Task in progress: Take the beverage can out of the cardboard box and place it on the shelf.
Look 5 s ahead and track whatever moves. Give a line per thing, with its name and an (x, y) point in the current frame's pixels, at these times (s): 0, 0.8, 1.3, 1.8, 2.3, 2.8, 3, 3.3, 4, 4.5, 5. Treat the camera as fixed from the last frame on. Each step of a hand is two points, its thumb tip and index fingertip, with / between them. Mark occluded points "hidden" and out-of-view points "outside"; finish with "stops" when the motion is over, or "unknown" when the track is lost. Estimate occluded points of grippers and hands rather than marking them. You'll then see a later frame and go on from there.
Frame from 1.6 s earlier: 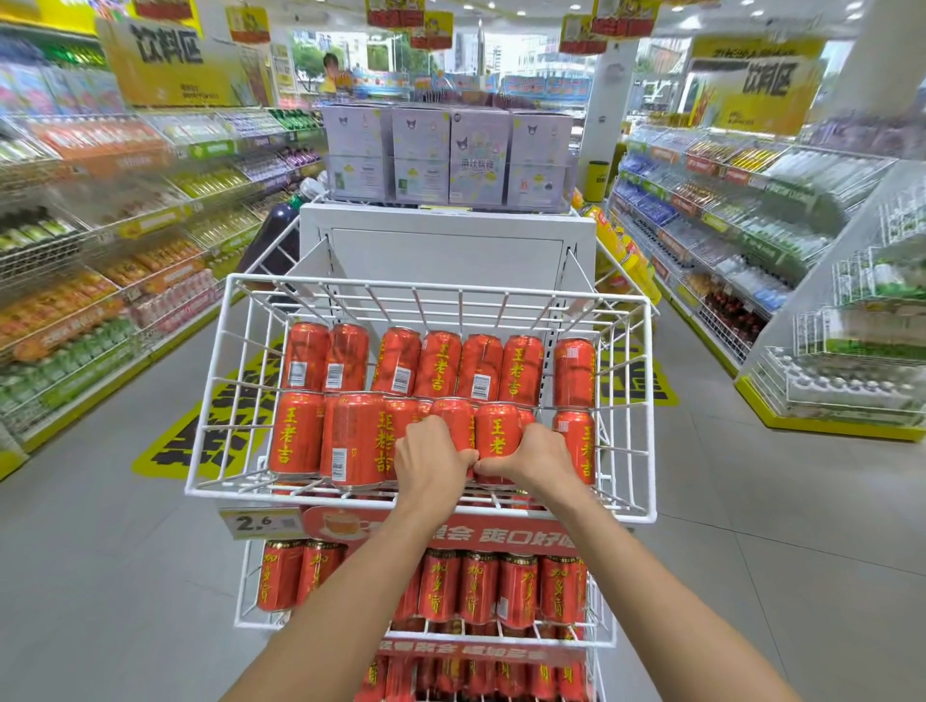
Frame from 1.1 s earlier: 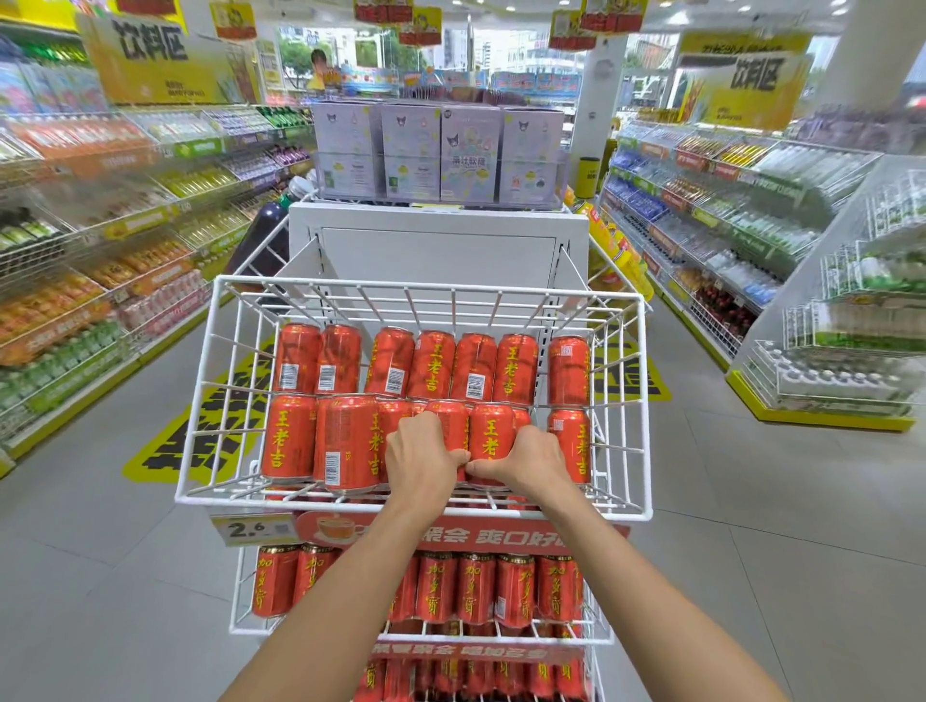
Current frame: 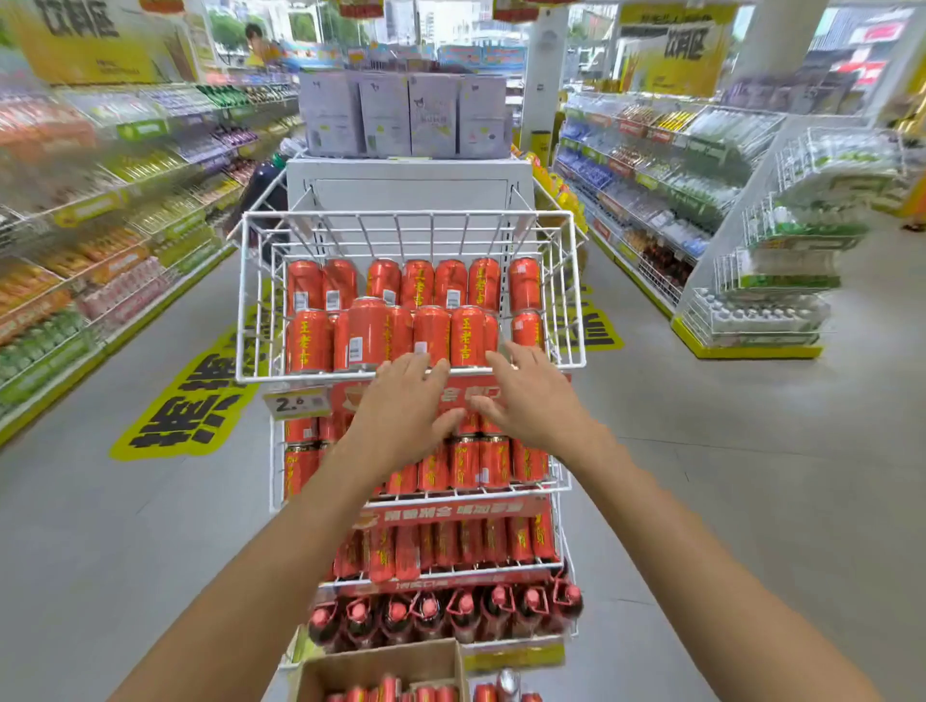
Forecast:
red beverage can: hidden outside outside outside outside outside (383, 701) (372, 678) (368, 486) (415, 334) (405, 342)
red beverage can: hidden outside outside outside outside outside outside (407, 681) (421, 497) (459, 342) (458, 351)
left hand: (464, 409)/(441, 365) (359, 648)/(338, 632) outside outside outside outside outside/(376, 701) (387, 684)/(373, 673) (391, 493)/(371, 468) (441, 333)/(407, 340) (433, 326)/(401, 337)
right hand: (470, 398)/(493, 355) (405, 623)/(425, 575) outside outside outside outside outside/(433, 700) (398, 673)/(411, 657) (400, 479)/(431, 462) (440, 326)/(476, 342) (445, 316)/(469, 343)

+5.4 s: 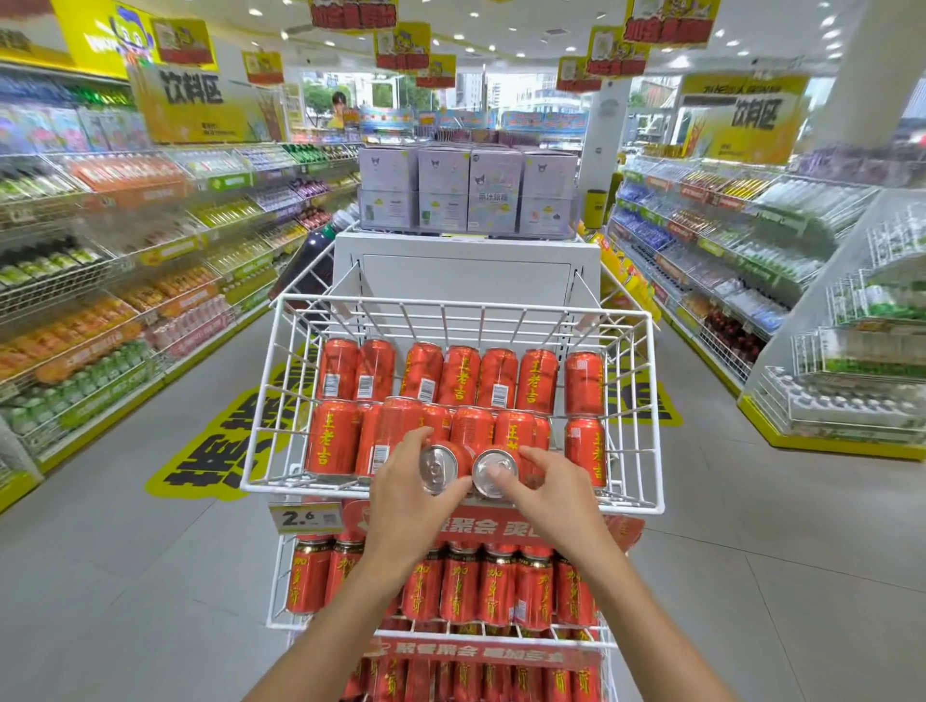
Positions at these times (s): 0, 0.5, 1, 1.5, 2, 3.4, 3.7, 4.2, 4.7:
red beverage can: (441, 466) (445, 442) (456, 447) (457, 448) (434, 437) stops
red beverage can: (496, 472) (501, 451) (495, 449) (496, 450) (495, 434) stops
left hand: (473, 478)/(432, 426) (467, 434)/(439, 396) (476, 409)/(452, 417) (473, 409)/(451, 412) (438, 490)/(415, 470) outside outside outside outside
right hand: (489, 464)/(520, 441) (483, 438)/(517, 457) (478, 412)/(526, 450) (477, 413)/(529, 446) (481, 461)/(511, 446) outside outside outside outside

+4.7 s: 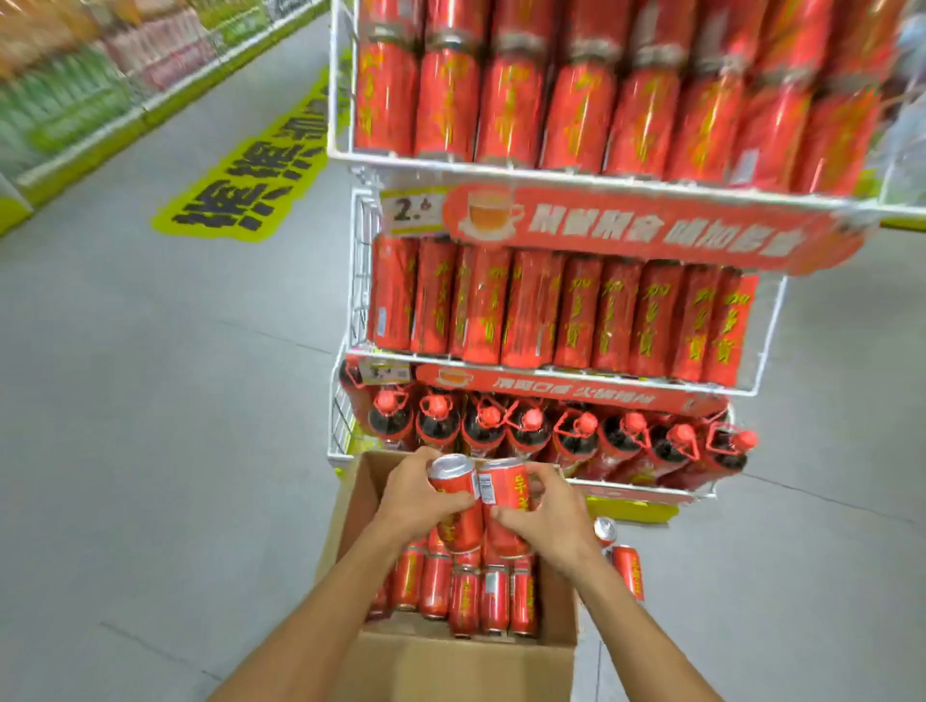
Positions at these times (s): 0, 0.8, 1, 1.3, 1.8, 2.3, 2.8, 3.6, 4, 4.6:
red beverage can: (456, 502) hidden hidden hidden hidden hidden outside outside outside outside
red beverage can: (505, 507) hidden hidden hidden hidden hidden hidden outside outside outside

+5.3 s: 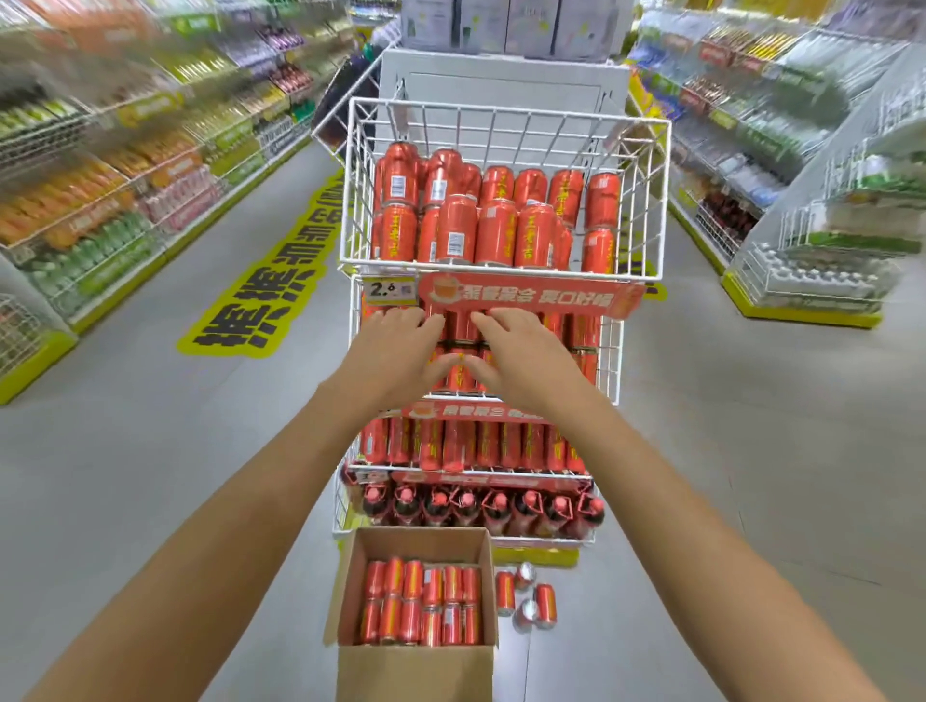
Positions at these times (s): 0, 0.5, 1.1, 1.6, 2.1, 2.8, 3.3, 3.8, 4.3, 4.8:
red beverage can: (394, 576) (394, 576) (394, 576) (394, 576) (394, 576) (392, 577) (390, 585) (384, 537) (363, 388) (467, 323)
red beverage can: (414, 579) (414, 579) (414, 579) (414, 579) (414, 579) (410, 584) (410, 585) (418, 550) (448, 422) (512, 350)
left hand: (461, 355)/(430, 332) (458, 436)/(440, 416) (390, 517)/(376, 512) (401, 581)/(389, 576) (401, 567)/(387, 568) (402, 574)/(388, 571) (403, 580)/(390, 579) (396, 530)/(391, 525) (355, 404)/(370, 403) (472, 347)/(467, 356)
right hand: (467, 359)/(480, 315) (474, 430)/(482, 395) (414, 520)/(429, 502) (418, 577)/(430, 570) (410, 568)/(424, 570) (405, 573)/(420, 578) (405, 578)/(416, 574) (411, 540)/(425, 531) (466, 422)/(458, 417) (502, 367)/(502, 379)

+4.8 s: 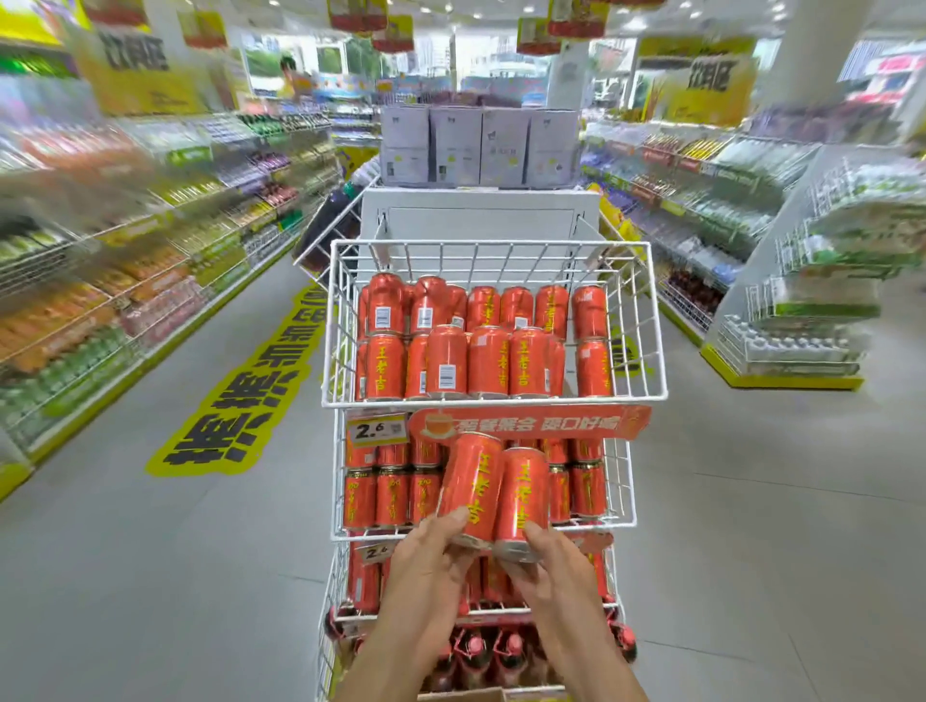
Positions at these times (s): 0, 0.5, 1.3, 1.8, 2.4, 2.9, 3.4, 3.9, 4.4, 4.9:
red beverage can: (472, 489) (428, 363) (362, 357) (363, 361) stops
red beverage can: (522, 502) (481, 362) (406, 351) (403, 358) stops
left hand: (481, 521)/(472, 518) (441, 394)/(427, 386) (379, 366)/(361, 377) (357, 372)/(352, 384) (384, 372)/(370, 385) (439, 481)/(406, 445) (407, 689)/(370, 666) outside outside outside
right hand: (516, 533)/(514, 537) (475, 391)/(501, 367) (388, 367)/(424, 378) (398, 369)/(420, 367) (422, 370)/(433, 366) (455, 472)/(466, 422) (420, 681)/(440, 611) outside outside outside

